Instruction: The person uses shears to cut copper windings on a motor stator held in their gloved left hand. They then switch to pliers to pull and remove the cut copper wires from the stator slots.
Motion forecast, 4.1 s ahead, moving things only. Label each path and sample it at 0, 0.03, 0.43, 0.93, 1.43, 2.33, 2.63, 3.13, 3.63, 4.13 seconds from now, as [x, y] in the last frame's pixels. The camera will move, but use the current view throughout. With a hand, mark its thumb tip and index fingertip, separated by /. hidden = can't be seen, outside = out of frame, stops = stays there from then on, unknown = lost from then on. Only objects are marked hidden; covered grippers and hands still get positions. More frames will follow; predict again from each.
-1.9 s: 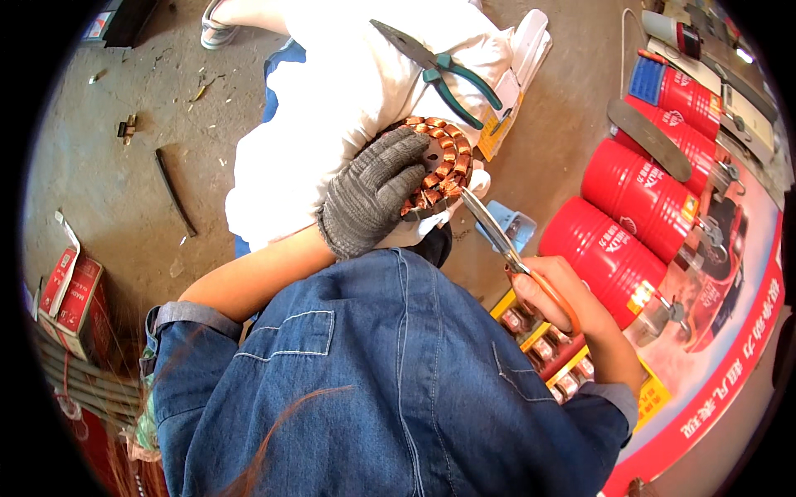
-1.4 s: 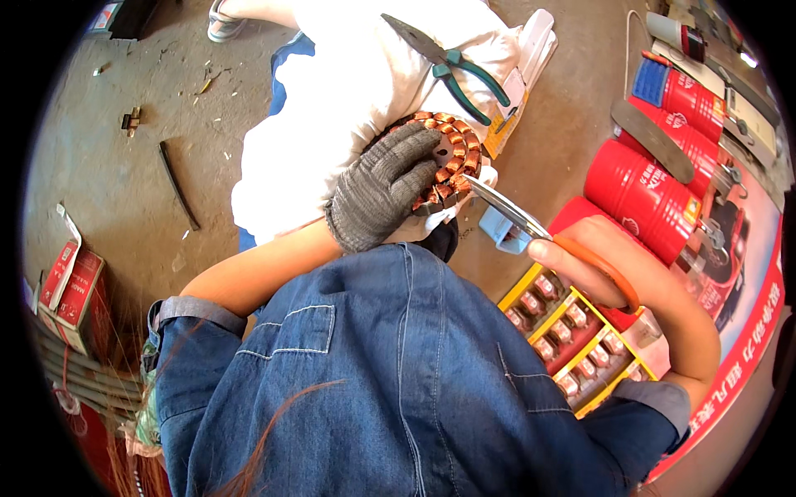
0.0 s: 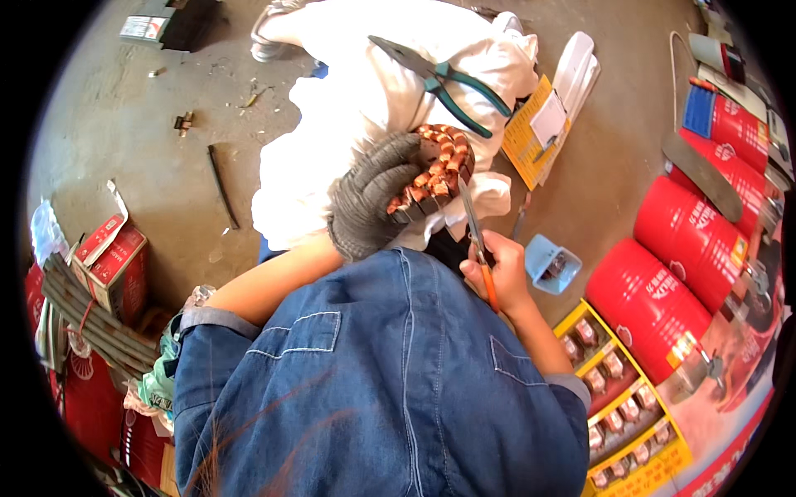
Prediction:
motor stator with copper windings: [423, 171] [424, 173] [431, 178] [433, 185] [428, 187] [422, 185] [419, 185] [416, 181] [418, 184] [420, 187]
orange-handled shears: [479, 246] [483, 251] [505, 286] [525, 291] [529, 264] [513, 292] [487, 280] [464, 257] [498, 276] [506, 268]
left hand: [423, 197]/[418, 173] [423, 198]/[417, 173] [429, 214]/[428, 179] [421, 242]/[441, 192] [419, 226]/[444, 205] [413, 224]/[436, 206] [408, 220]/[433, 201] [406, 210]/[430, 192] [410, 217]/[428, 196] [407, 223]/[426, 202]
right hand: [448, 263]/[481, 259] [454, 271]/[484, 264] [483, 310]/[509, 303] [514, 306]/[541, 332] [529, 264]/[569, 328] [489, 294]/[522, 302] [463, 280]/[488, 282] [440, 259]/[466, 256] [476, 291]/[511, 299] [485, 280]/[523, 298]

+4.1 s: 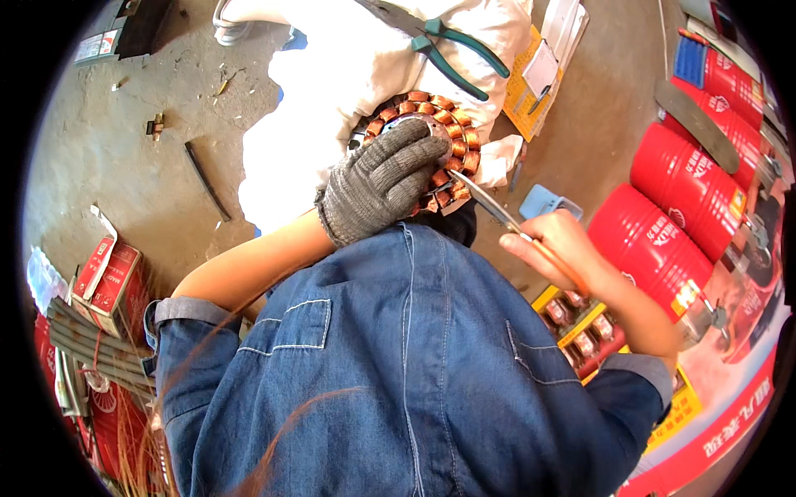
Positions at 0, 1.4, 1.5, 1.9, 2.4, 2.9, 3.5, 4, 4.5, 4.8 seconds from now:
orange-handled shears: [516, 227] [504, 164] [478, 167] [494, 178] [465, 114] [452, 104] hidden hidden [501, 124] [501, 124]
teal-handled long-nose pliers: [427, 34] [427, 34] [427, 34] [427, 34] [427, 34] [427, 34] [431, 33] [533, 168] [512, 234] [506, 219]
left hand: [408, 192]/[427, 168] [426, 183]/[421, 140] [424, 181]/[418, 136] [413, 177]/[413, 143] [407, 185]/[411, 151] [415, 201]/[412, 159] [427, 193]/[428, 140] [425, 203]/[441, 160] [414, 209]/[426, 164] unknown
right hand: [497, 243]/[535, 257] [472, 167]/[494, 167] [452, 185]/[479, 173] [478, 188]/[490, 189] [466, 141]/[476, 138] [455, 127]/[459, 129] [438, 70]/[450, 43] [516, 197]/[502, 192] [484, 280]/[482, 269] [490, 240]/[500, 227]

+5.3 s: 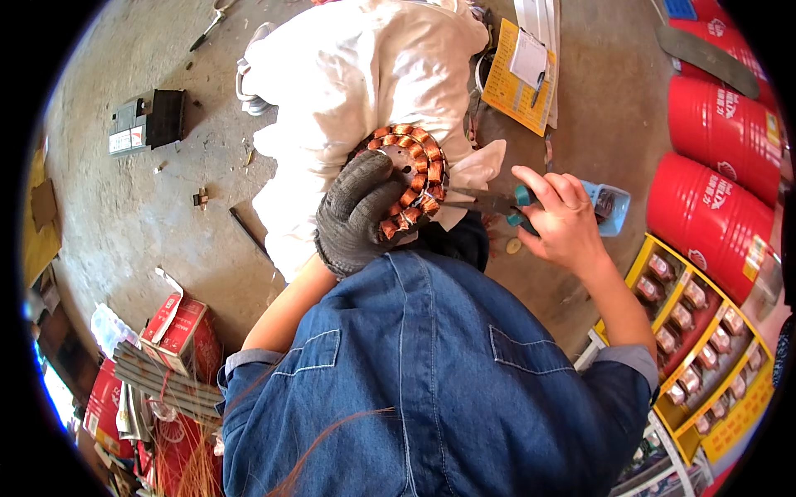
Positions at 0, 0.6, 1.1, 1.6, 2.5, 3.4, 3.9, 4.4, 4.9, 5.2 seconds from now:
teal-handled long-nose pliers: [519, 206] [516, 194] [514, 187] [511, 175] [508, 187] [506, 209] [511, 215] [516, 201] [512, 211] [513, 214]
left hand: [410, 227]/[402, 184] [419, 232]/[408, 181] [444, 210]/[426, 183] [439, 207]/[425, 179] [445, 189]/[429, 141] [444, 199]/[428, 142] [450, 204]/[439, 144] [449, 202]/[444, 144] stops
right hand: [522, 228]/[534, 213] [521, 213]/[533, 201] [521, 207]/[527, 189] [525, 178]/[530, 166] [503, 210]/[514, 190] [525, 224]/[533, 222] [517, 244]/[542, 235] [537, 226]/[549, 209] [536, 222]/[553, 201] [530, 240]/[551, 207]

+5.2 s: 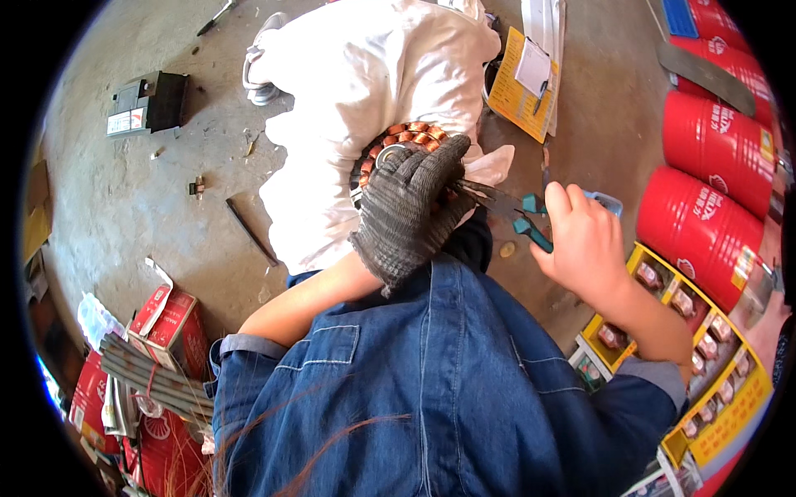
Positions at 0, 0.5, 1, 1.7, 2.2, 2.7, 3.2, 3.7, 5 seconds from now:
teal-handled long-nose pliers: [525, 212] [529, 215] [532, 212] [529, 251] [514, 254] [515, 262] [512, 259] [501, 258] [493, 251]
left hand: [462, 196]/[464, 141] [469, 202]/[463, 141] [457, 230]/[428, 146] [453, 217]/[428, 139] [477, 290]/[508, 276] [496, 297]/[520, 281] [494, 298]/[517, 278] [464, 294]/[503, 279] [510, 269]/[554, 246]
right hand: [534, 240]/[557, 209] [539, 250]/[554, 221] [536, 252]/[547, 222] [519, 295]/[527, 254] [533, 286]/[512, 248] [523, 302]/[509, 254] [516, 300]/[506, 249] [521, 301]/[516, 254] [516, 307]/[536, 284]

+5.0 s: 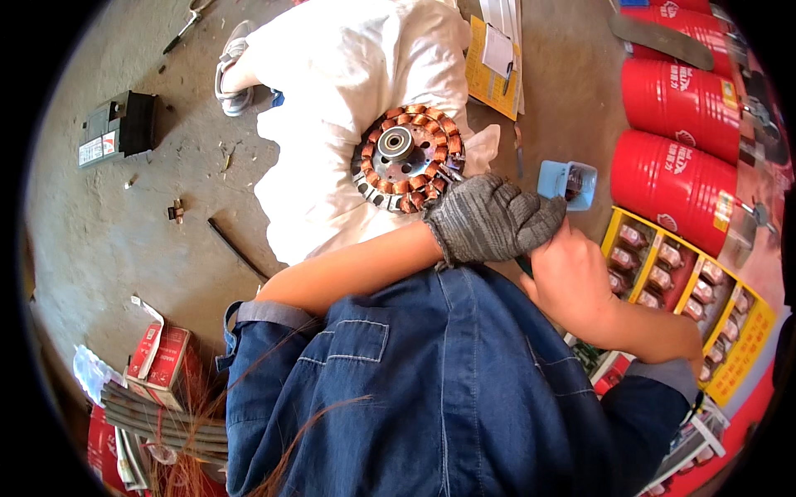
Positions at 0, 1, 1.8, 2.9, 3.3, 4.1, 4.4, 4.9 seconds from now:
teal-handled long-nose pliers: [500, 217] [494, 220] [505, 239] [501, 220] [500, 222] stops
left hand: [521, 231]/[559, 201] [530, 245]/[555, 206] [510, 286]/[548, 274] [512, 254]/[548, 242] [514, 252]/[543, 244] [520, 245]/[548, 219] [527, 242]/[548, 208] [520, 249]/[546, 214]
right hand: [531, 268]/[546, 242] [516, 277]/[520, 248] [521, 284]/[523, 236] [549, 245]/[543, 201] [540, 265]/[547, 218] [544, 242]/[520, 246] [552, 226]/[531, 243] [543, 268]/[516, 239]

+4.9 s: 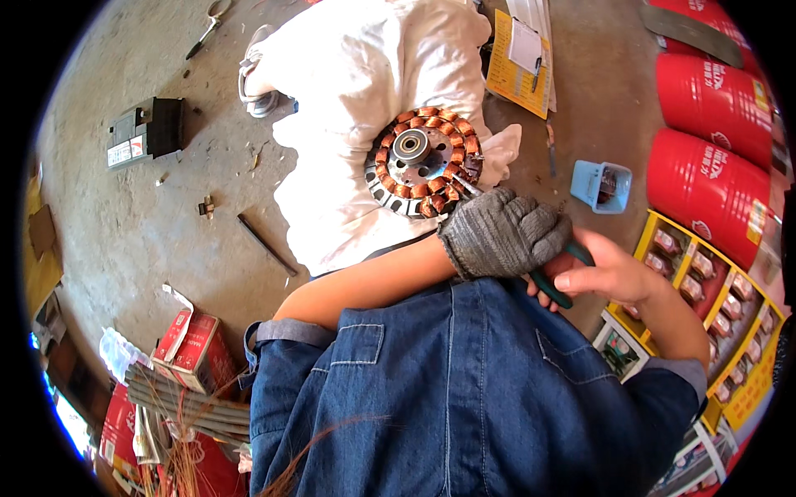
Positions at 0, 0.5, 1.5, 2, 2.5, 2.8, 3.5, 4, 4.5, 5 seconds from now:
teal-handled long-nose pliers: [517, 236] [513, 233] [519, 235] [530, 240] [525, 231] [528, 229] [509, 234] [510, 233] [517, 255] [506, 254]
left hand: [536, 260]/[565, 224] [535, 251]/[562, 223] [541, 254]/[560, 220] [549, 264]/[581, 228] [549, 261]/[578, 226] [549, 248]/[569, 216] [535, 249]/[537, 234] [534, 250]/[534, 237] [544, 292]/[558, 256] [517, 288]/[532, 266]
right hand: [555, 283]/[530, 250] [557, 271]/[538, 291] [582, 265]/[523, 290] [582, 289]/[527, 278] [574, 269]/[525, 272] [560, 266]/[538, 260] [521, 281]/[560, 237] [527, 283]/[547, 238] [564, 264]/[550, 287] [554, 258]/[549, 298]

